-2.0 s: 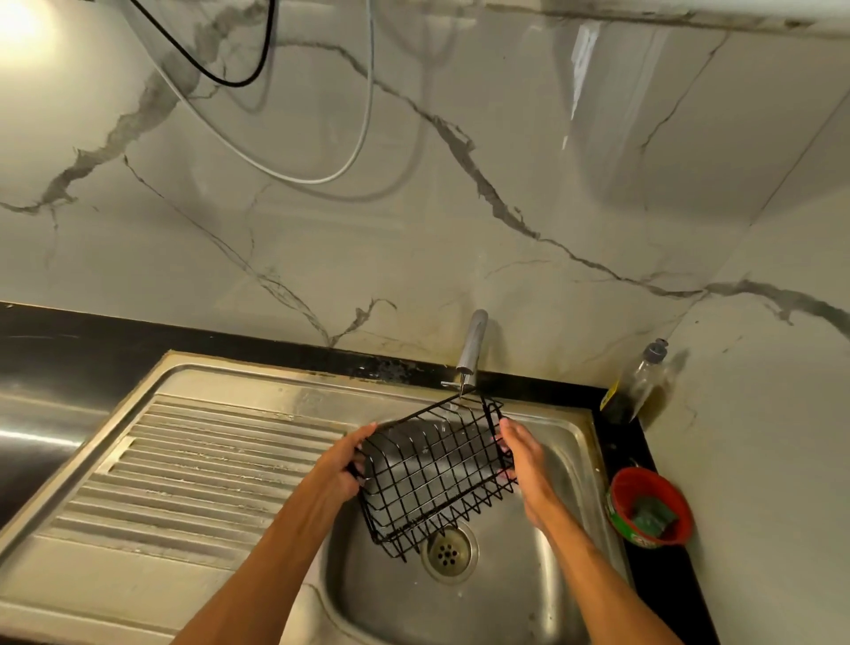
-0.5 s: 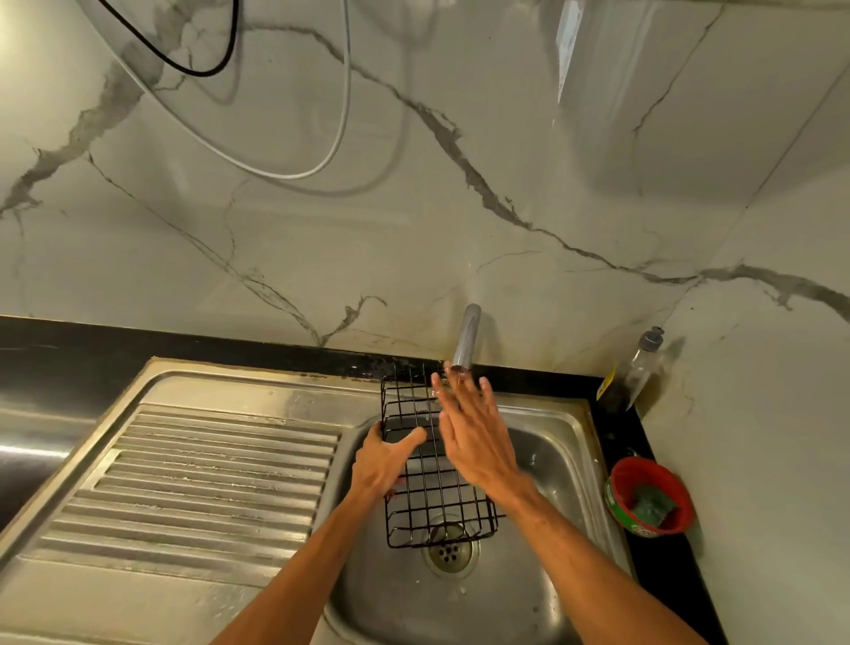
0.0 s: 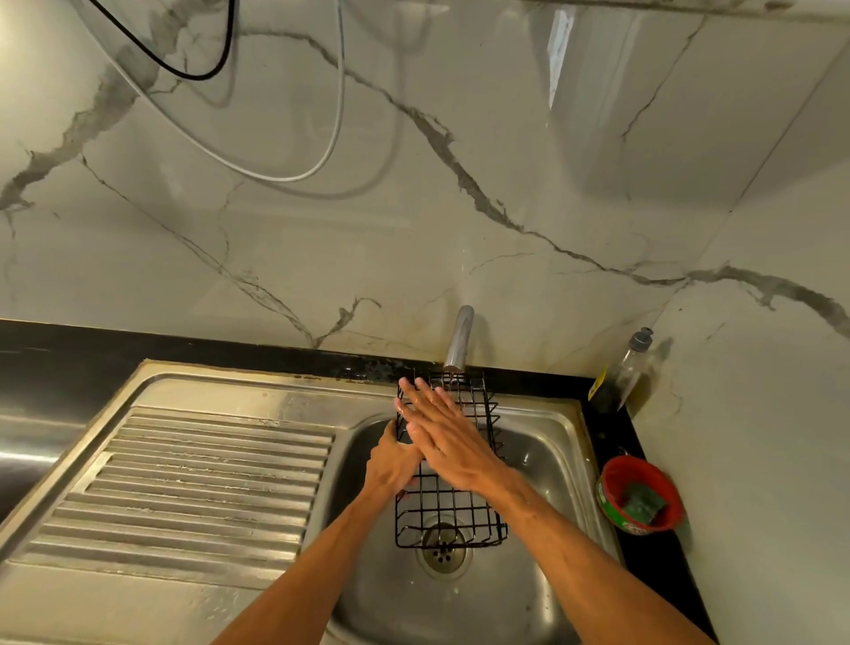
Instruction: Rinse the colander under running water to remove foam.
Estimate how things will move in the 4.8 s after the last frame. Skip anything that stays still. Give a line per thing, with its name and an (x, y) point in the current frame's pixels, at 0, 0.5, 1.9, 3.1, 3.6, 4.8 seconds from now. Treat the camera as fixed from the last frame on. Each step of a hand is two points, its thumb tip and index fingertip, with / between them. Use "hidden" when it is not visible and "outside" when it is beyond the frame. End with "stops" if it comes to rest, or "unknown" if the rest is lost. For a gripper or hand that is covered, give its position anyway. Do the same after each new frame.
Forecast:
black wire basket colander: (449, 463) (434, 459) (409, 398) (387, 402) (404, 477) (441, 481)
left hand: (433, 424)/(398, 415) (426, 427)/(382, 418) (404, 379)/(356, 403) (380, 391)/(336, 412) (403, 520)/(348, 455) (415, 470)/(387, 430)
right hand: (412, 421)/(398, 392) (432, 426)/(434, 387) (407, 451)/(408, 408) (458, 419)/(471, 386) (456, 417)/(440, 461) (440, 463)/(450, 420)

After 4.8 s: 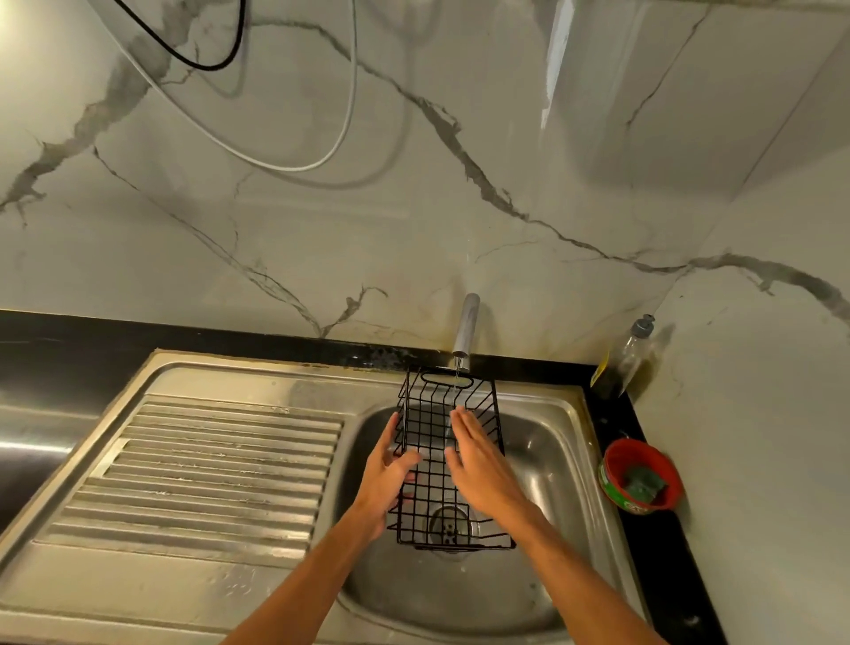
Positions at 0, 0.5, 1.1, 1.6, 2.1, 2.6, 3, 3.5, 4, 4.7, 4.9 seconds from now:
black wire basket colander: (449, 461) (468, 429) (456, 425) (443, 403) (429, 387) (421, 372) (425, 357) (415, 351) (398, 368) (423, 404) (424, 391)
left hand: (424, 451)/(396, 413) (432, 426)/(406, 393) (423, 428)/(403, 392) (414, 418)/(385, 368) (405, 405)/(370, 361) (403, 400)/(353, 346) (414, 393)/(362, 339) (407, 392)/(354, 340) (410, 403)/(342, 373) (369, 398)/(364, 381) (373, 395)/(364, 376)
right hand: (448, 444)/(457, 403) (414, 412)/(437, 376) (426, 417)/(429, 379) (418, 431)/(429, 384) (410, 444)/(418, 408) (424, 444)/(426, 444) (435, 417)/(437, 424) (410, 433)/(414, 445) (452, 403)/(448, 415) (491, 405)/(495, 374) (468, 406)/(484, 368)

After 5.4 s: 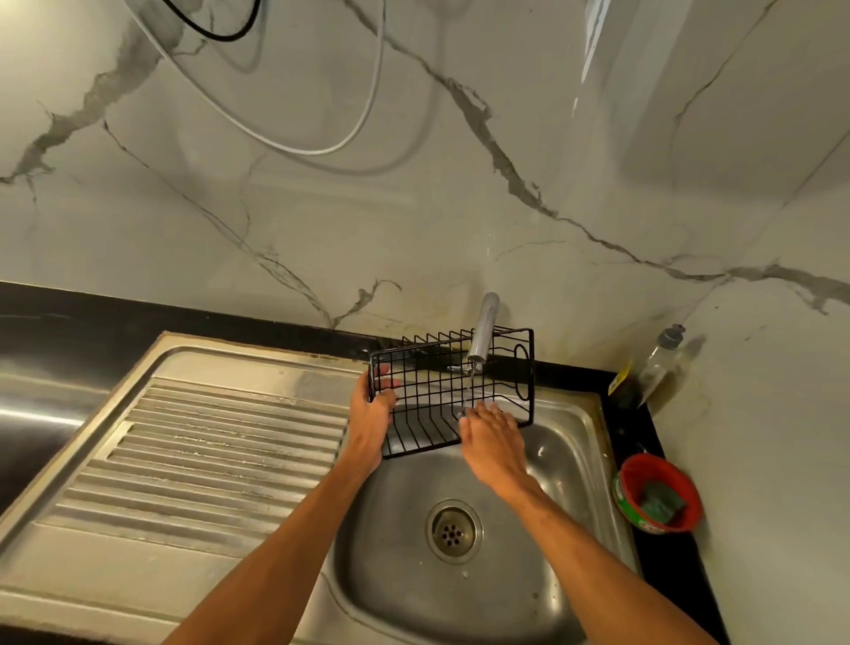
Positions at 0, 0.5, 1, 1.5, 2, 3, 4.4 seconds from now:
black wire basket colander: (452, 391) (464, 387) (447, 388) (408, 371) (419, 380) (474, 386) (489, 382)
left hand: (392, 398)/(390, 370) (405, 397)/(395, 371) (384, 395)/(378, 371) (352, 382)/(347, 356) (355, 383)/(348, 360) (411, 398)/(411, 379) (438, 404)/(431, 382)
right hand: (462, 416)/(467, 411) (417, 440)/(413, 443) (455, 418)/(458, 405) (448, 406)/(453, 376) (450, 417)/(446, 407) (448, 433)/(448, 429) (495, 420)/(540, 407)

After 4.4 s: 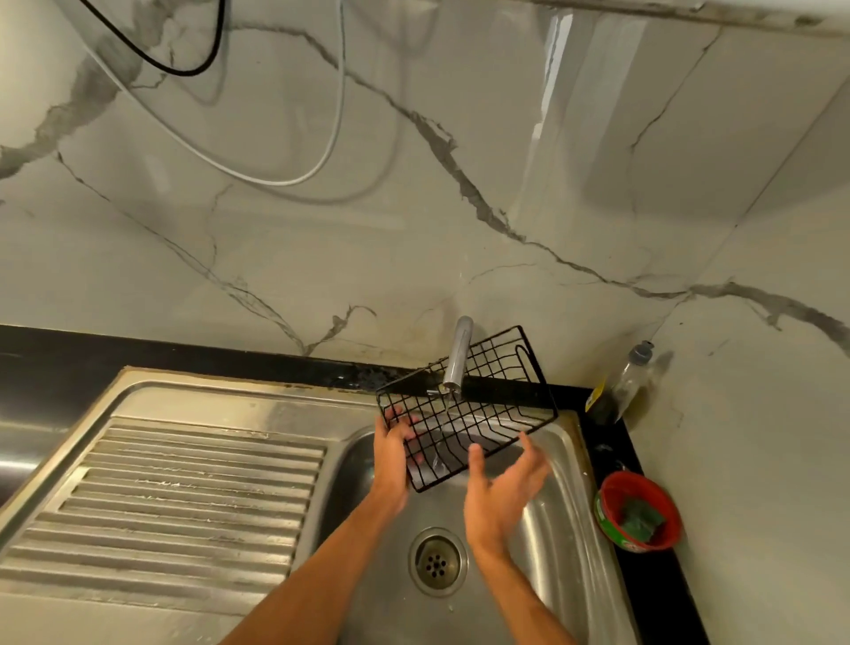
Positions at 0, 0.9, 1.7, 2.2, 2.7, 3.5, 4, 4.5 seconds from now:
black wire basket colander: (466, 407) (439, 446) (418, 419) (417, 401) (414, 409) (404, 411) (399, 388) (396, 374)
left hand: (415, 433)/(408, 410) (404, 455)/(406, 417) (394, 441)/(388, 407) (393, 437)/(389, 406) (386, 447)/(386, 413) (373, 440)/(376, 410) (369, 419)/(365, 392) (379, 416)/(370, 387)
right hand: (474, 447)/(517, 431) (479, 476)/(495, 429) (411, 481)/(421, 453) (416, 479)/(423, 462) (436, 475)/(441, 460) (413, 495)/(415, 476) (412, 463)/(420, 439) (421, 468)/(416, 454)

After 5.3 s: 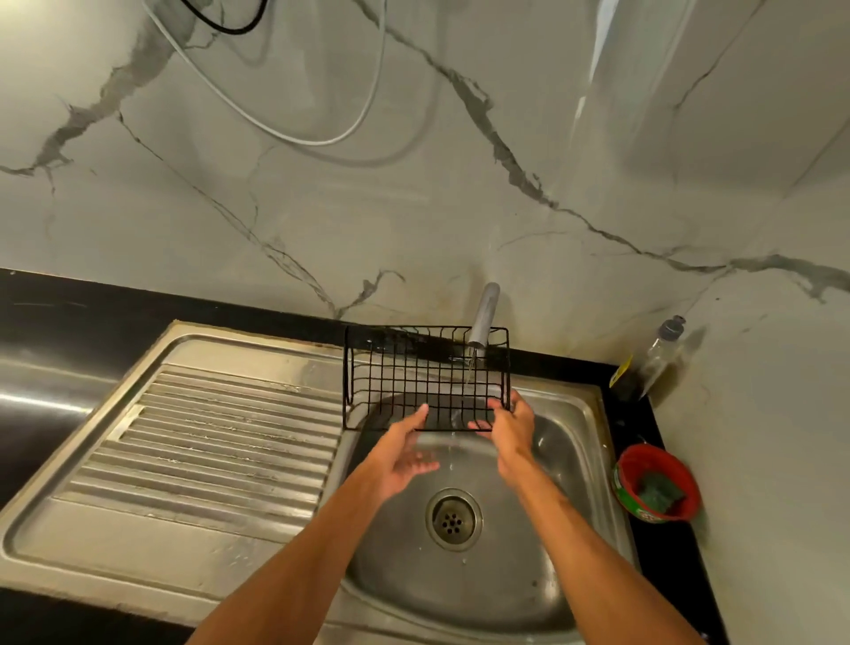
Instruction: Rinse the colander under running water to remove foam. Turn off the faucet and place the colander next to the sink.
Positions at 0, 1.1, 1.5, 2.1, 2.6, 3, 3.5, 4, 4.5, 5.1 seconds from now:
black wire basket colander: (426, 378) (462, 392) (473, 372) (493, 377) (497, 380) (498, 389) (462, 419) (456, 458) (448, 466) (440, 473)
left hand: (433, 411)/(424, 418) (393, 388)/(398, 361) (410, 388)/(412, 356) (426, 386)/(431, 356) (429, 385)/(432, 357) (431, 400)/(433, 366) (433, 446)/(408, 391) (460, 558)/(454, 473) (439, 450)/(417, 441) (431, 456)/(413, 444)
right hand: (494, 406)/(497, 384) (459, 428)/(479, 416) (448, 406)/(456, 412) (452, 407)/(455, 421) (431, 419)/(423, 420) (447, 440)/(438, 425) (507, 393)/(488, 406) (476, 433)/(484, 458) (471, 454)/(480, 450) (462, 359)/(492, 340)

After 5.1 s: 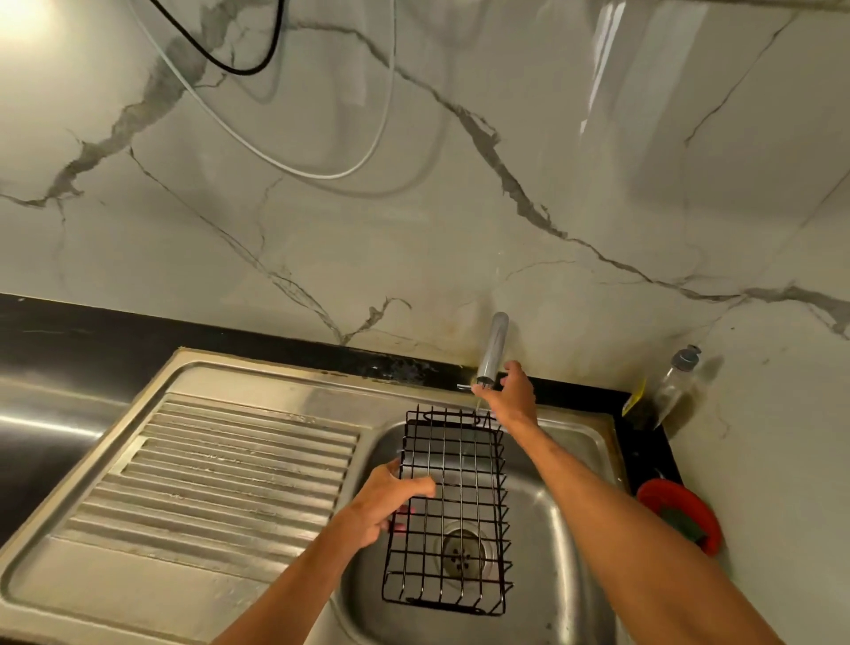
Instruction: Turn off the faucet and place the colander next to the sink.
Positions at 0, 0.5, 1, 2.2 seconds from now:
black wire basket colander: (449, 511) (439, 511) (441, 518) (224, 452)
chrome faucet handle: (473, 387) (471, 386) (487, 388) (436, 397)
left hand: (440, 494)/(420, 479) (431, 494)/(410, 476) (432, 505)/(406, 482) (214, 423)/(216, 423)
right hand: (470, 388)/(500, 368) (470, 388)/(480, 380) (481, 385)/(487, 382) (257, 420)/(310, 402)

